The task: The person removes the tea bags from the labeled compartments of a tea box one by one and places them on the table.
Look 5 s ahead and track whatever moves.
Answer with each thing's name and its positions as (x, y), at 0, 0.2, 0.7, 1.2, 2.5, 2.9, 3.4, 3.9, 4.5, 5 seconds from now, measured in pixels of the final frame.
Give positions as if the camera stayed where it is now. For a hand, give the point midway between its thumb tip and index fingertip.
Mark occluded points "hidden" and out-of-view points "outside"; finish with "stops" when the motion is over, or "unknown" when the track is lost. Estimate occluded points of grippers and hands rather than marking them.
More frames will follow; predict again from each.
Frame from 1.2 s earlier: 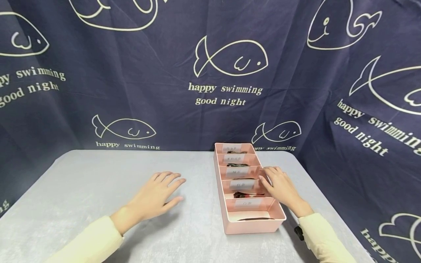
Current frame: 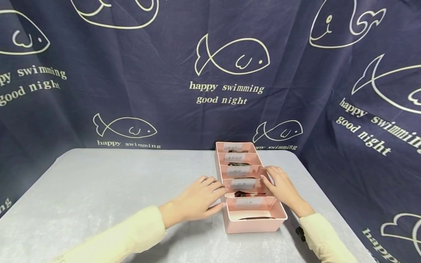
white and black tea bag: (256, 218) (256, 218) (256, 218) (256, 218) (255, 212) (251, 206) (238, 182) (213, 164) (200, 162) (199, 165)
left hand: (231, 198) (238, 203) (249, 214) (254, 220) (251, 207) (247, 197) (233, 172) (208, 154) (196, 153) (196, 155)

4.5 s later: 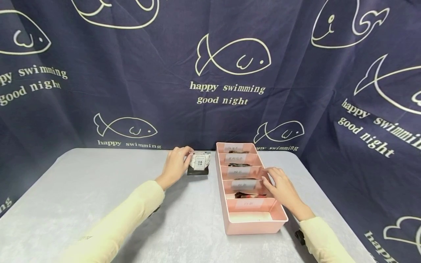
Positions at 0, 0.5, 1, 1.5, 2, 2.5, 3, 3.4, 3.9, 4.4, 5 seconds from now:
left hand: (196, 154) (196, 156) (194, 158) (195, 158) (198, 158) (212, 164) (229, 178) (240, 189) (244, 192) stops

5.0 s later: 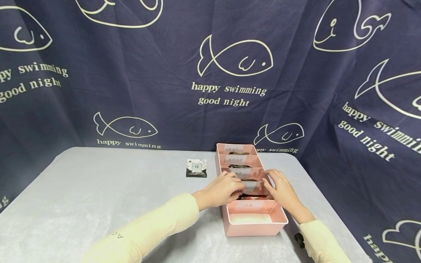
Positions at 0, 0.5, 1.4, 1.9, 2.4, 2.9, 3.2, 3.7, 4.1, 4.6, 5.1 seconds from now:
red and black tea bag: (249, 197) (249, 197) (252, 197) (250, 196) (245, 192) (241, 174) (227, 166) (193, 162) (179, 166) (176, 165) (176, 163)
left hand: (246, 195) (250, 194) (248, 200) (244, 199) (241, 186) (236, 169) (221, 158) (188, 154) (174, 158) stops

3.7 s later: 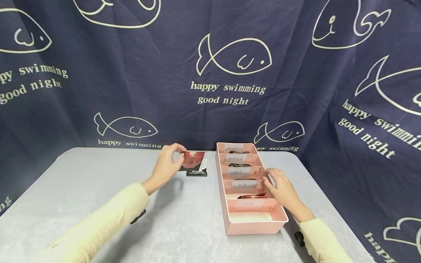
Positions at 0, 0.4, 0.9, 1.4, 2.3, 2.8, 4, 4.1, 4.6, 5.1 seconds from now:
red and black tea bag: (191, 161) (177, 165) (175, 164) (175, 163) (176, 166) stops
left hand: (188, 153) (173, 157) (169, 157) (172, 156) (183, 162) (204, 168) (243, 196) (245, 197) stops

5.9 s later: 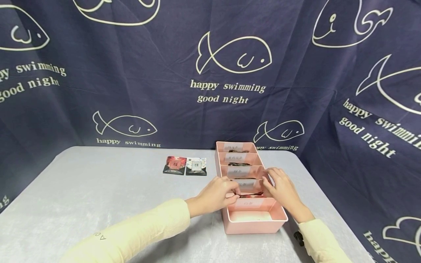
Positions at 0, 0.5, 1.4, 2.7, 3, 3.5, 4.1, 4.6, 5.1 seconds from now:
red and black tea bag: (251, 194) (251, 195) (244, 183) (186, 159) (171, 159) (154, 160) (153, 161) stops
left hand: (242, 197) (242, 196) (239, 175) (183, 149) (168, 148) (151, 149) (146, 152) (146, 153) (153, 154)

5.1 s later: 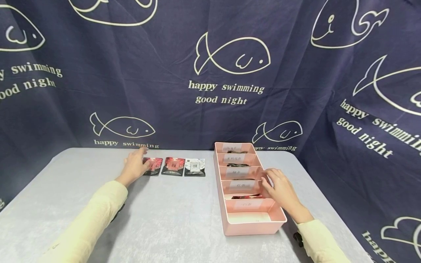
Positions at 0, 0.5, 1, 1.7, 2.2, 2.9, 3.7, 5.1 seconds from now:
red and black tea bag: (247, 197) (247, 197) (247, 197) (247, 197) (247, 197) (247, 197) (246, 194) (233, 173)
left hand: (151, 155) (167, 160) (191, 171) (221, 188) (234, 193) (240, 200) (239, 196) (224, 164)

